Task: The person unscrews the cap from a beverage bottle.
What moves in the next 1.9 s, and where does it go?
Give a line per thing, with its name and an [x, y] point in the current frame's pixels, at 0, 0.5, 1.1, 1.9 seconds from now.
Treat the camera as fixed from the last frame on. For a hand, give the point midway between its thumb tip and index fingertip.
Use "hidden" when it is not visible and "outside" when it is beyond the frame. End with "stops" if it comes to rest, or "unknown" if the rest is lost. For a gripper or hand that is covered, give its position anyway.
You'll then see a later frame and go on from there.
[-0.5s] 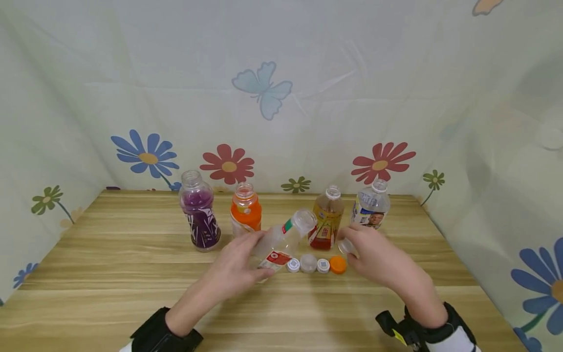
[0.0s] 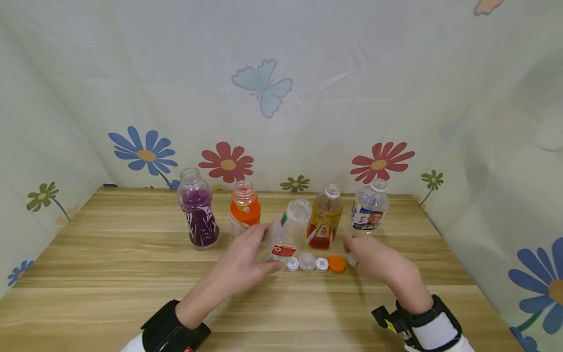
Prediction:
clear plastic bottle with red and white label: [288, 236] [292, 225] [292, 217] [288, 215]
left hand: [283, 242] [289, 232] [291, 222] [289, 222]

